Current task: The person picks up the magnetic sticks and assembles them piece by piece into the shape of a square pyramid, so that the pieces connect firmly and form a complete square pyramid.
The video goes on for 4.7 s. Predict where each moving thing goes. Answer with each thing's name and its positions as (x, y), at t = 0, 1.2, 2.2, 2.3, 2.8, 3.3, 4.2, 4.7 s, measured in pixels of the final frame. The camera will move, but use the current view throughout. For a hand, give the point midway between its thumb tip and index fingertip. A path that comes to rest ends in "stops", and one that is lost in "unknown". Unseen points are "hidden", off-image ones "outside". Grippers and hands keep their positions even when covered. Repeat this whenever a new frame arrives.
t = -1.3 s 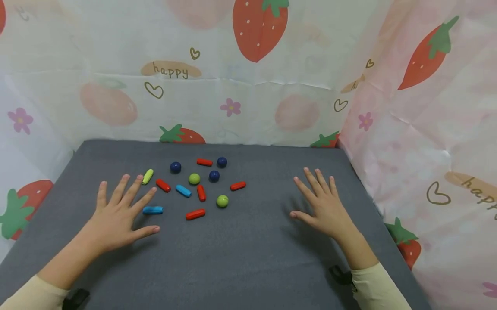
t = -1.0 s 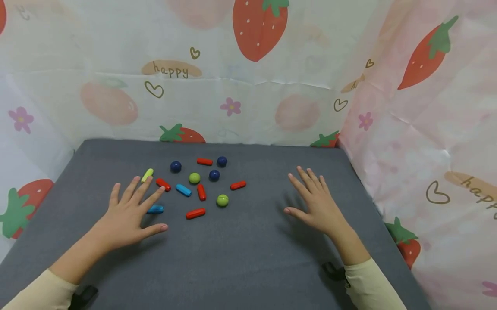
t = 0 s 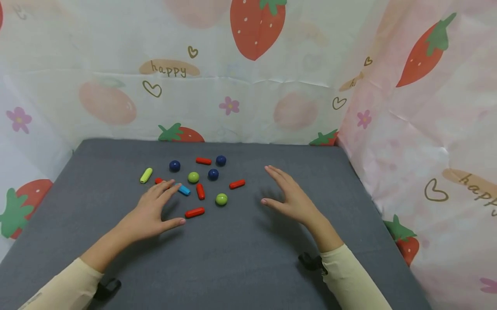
red magnetic stick: (195, 213) (195, 213) (195, 213) (195, 213) (195, 212) (195, 210) (202, 206) (215, 204)
green magnetic ball: (221, 199) (221, 199) (221, 199) (221, 199) (221, 199) (221, 200) (225, 202) (236, 203)
left hand: (185, 200) (196, 204) (198, 208) (198, 209) (197, 209) (196, 208) (204, 204) (216, 202)
right hand: (260, 183) (236, 185) (225, 190) (224, 190) (222, 192) (219, 195) (223, 198) (232, 199)

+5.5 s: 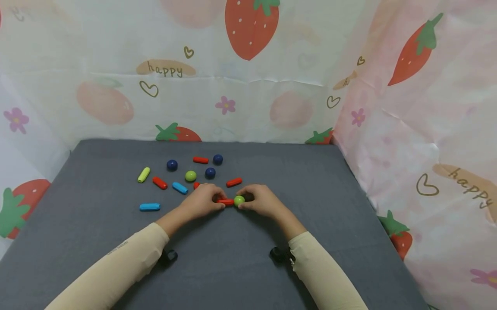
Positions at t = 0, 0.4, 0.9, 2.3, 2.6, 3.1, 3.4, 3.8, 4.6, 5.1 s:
dark blue magnetic ball: (210, 173) (210, 173) (210, 173) (210, 173) (210, 173) (210, 173) (211, 174) (209, 177) (208, 195) (212, 202)
left hand: (225, 200) (226, 201) (223, 192) (213, 169) (213, 172) (213, 172) (214, 173) (212, 176) (210, 194) (214, 200)

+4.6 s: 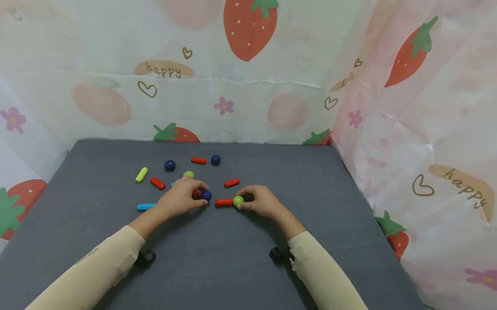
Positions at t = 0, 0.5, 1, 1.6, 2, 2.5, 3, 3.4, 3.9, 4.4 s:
red magnetic stick: (224, 202) (224, 203) (225, 203) (227, 205) (229, 207) (231, 208) (234, 210) (236, 211) (239, 213) (239, 214)
green magnetic ball: (238, 201) (238, 202) (239, 202) (240, 208) (242, 213) (240, 219) (239, 223) (240, 225) (242, 227) (241, 229)
dark blue magnetic ball: (206, 195) (210, 203) (210, 203) (213, 201) (217, 200) (223, 198) (228, 198) (233, 198) stops
left hand: (208, 194) (212, 200) (212, 201) (216, 199) (220, 198) (224, 196) (229, 195) (232, 195) stops
right hand: (234, 198) (234, 198) (235, 200) (238, 205) (238, 209) (239, 214) (238, 218) (239, 219) (242, 200) (237, 196)

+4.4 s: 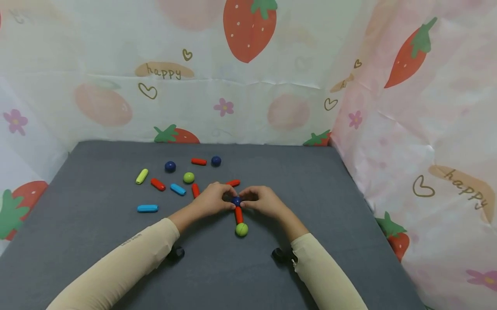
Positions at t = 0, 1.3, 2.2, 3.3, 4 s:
red magnetic stick: (233, 183) (233, 183) (232, 184) (227, 186) (226, 198)
left hand: (235, 199) (230, 190) (230, 182) (224, 185) (224, 197)

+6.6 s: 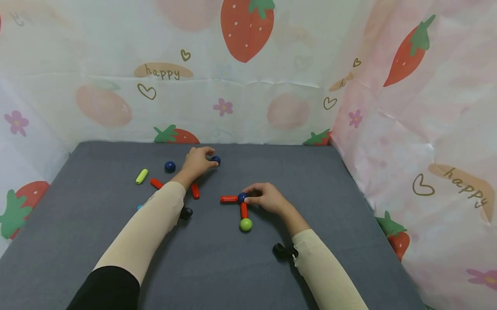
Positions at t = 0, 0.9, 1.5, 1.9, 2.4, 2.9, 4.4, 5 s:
red magnetic stick: (244, 211) (244, 211) (244, 211) (244, 211) (244, 210) (244, 211) (243, 213) (236, 222)
green magnetic ball: (246, 225) (246, 225) (246, 224) (246, 225) (246, 225) (246, 225) (240, 228) (226, 234)
dark blue magnetic ball: (243, 198) (243, 198) (243, 198) (243, 198) (243, 198) (243, 198) (244, 200) (245, 210)
dark blue magnetic ball: (216, 161) (218, 162) (220, 160) (219, 167) (215, 184) (211, 195) (217, 199) (222, 196)
left hand: (216, 157) (219, 160) (222, 160) (221, 166) (217, 183) (213, 193) (218, 195) (221, 194)
right hand: (241, 194) (242, 194) (242, 194) (241, 194) (241, 194) (241, 194) (242, 196) (243, 206)

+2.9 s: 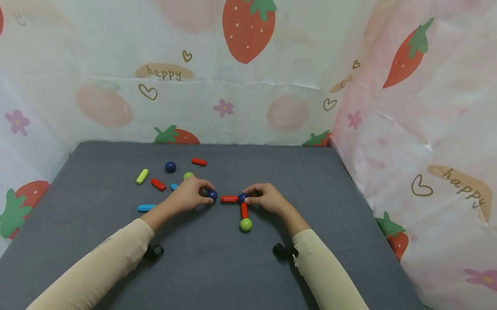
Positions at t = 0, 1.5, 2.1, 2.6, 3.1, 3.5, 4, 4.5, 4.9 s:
red magnetic stick: (245, 211) (243, 213) (237, 222) (228, 227) (223, 228) stops
green magnetic ball: (246, 225) (241, 228) (227, 233) (214, 235) (206, 232) stops
dark blue magnetic ball: (243, 198) (245, 200) (245, 210) (242, 219) (238, 224) (237, 227) stops
red magnetic stick: (229, 199) (231, 200) (233, 204) (235, 207) (234, 210) (235, 213) stops
dark blue magnetic ball: (212, 195) (218, 199) (222, 196) (229, 196) (232, 197) (233, 200) stops
left hand: (214, 193) (219, 196) (222, 194) (228, 193) (230, 194) (232, 197) (231, 198) (225, 192) (205, 185)
right hand: (241, 194) (243, 197) (244, 207) (239, 214) (236, 217) (240, 197) (233, 196) stops

